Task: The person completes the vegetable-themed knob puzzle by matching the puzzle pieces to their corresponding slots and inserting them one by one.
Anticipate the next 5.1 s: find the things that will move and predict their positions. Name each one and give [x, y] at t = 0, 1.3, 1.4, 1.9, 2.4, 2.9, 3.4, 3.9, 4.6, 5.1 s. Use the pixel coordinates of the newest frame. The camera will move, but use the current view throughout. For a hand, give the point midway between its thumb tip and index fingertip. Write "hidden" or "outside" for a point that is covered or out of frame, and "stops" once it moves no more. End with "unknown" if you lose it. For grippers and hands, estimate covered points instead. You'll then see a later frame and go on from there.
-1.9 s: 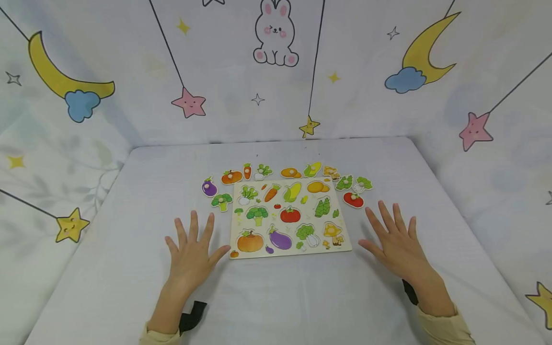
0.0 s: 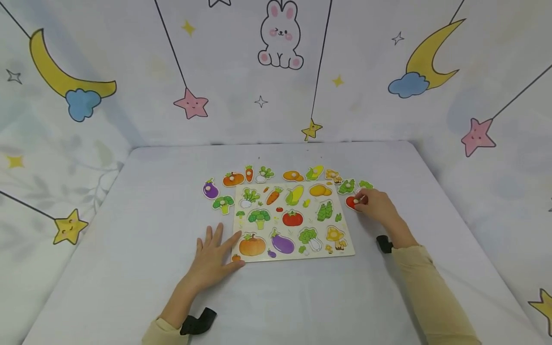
red tomato puzzle piece: [354, 202] [343, 198] [331, 200] [293, 218] stops
green and white cabbage puzzle piece: [365, 186] [365, 186] [365, 186] [365, 186] [365, 186] [365, 186] [365, 186] [364, 186] [365, 186] [328, 215]
right hand: [358, 204] [345, 200] [334, 201] [297, 217] [292, 219] [308, 205] [365, 183] [366, 190] [369, 187] [332, 219]

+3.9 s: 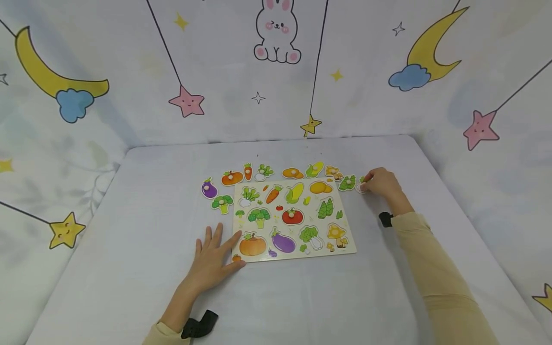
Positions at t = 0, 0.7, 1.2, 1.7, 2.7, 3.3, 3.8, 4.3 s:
green and white cabbage puzzle piece: [365, 183] [366, 183] [329, 214] [311, 236] stops
right hand: [367, 186] [370, 184] [332, 217] [316, 240] [313, 240] [318, 230] [353, 181] [350, 183]

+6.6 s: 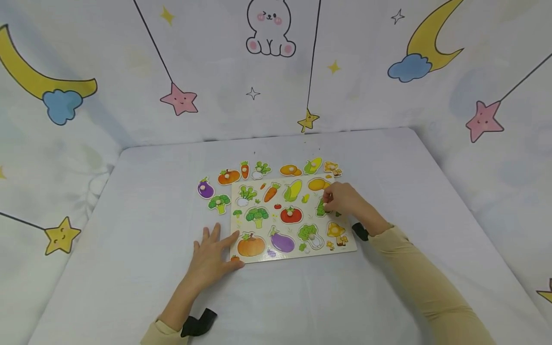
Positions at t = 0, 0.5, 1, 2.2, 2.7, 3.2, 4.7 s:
yellow-orange mushroom puzzle piece: [332, 169] [332, 169] [331, 168] [338, 224] [337, 231] stops
right hand: [327, 208] [338, 169] [334, 167] [343, 225] [342, 234] [339, 235] [315, 165]

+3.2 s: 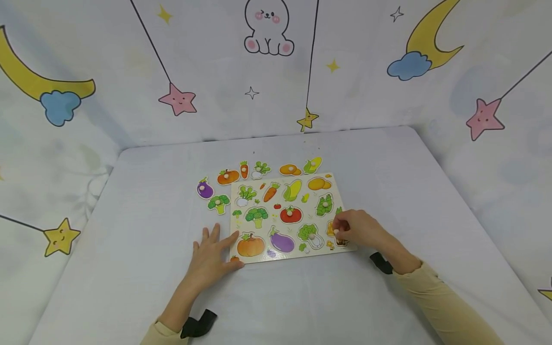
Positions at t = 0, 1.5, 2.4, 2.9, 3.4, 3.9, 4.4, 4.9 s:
yellow corn puzzle piece: [312, 165] [311, 166] [307, 171] [293, 192] stops
right hand: [339, 235] [315, 164] [310, 169] [297, 190] [295, 192] [293, 192] [294, 170] [291, 170]

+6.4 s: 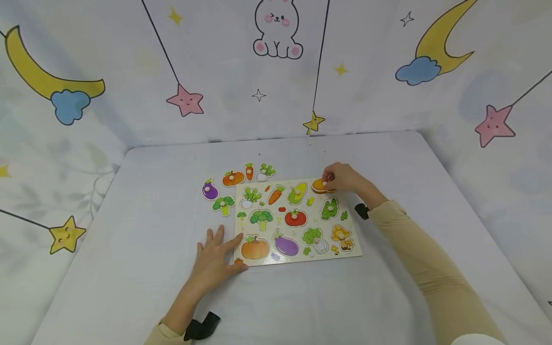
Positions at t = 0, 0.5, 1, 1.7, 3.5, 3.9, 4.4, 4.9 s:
right hand: [327, 185] [327, 187] [327, 187] [327, 187] [329, 187] [346, 205] [353, 228] [354, 228]

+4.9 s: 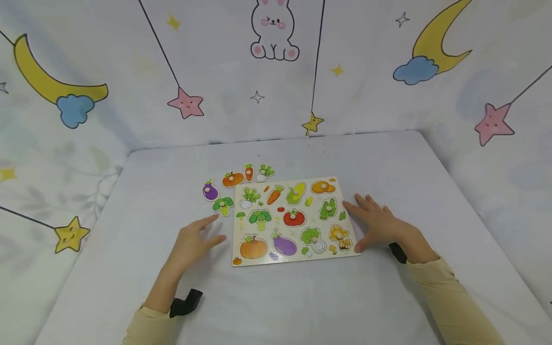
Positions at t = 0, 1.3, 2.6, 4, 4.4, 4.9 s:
green broccoli puzzle piece: [223, 205] [224, 205] [261, 217] stops
left hand: [222, 226] [224, 204] [261, 215] [261, 216] [232, 196] [209, 187]

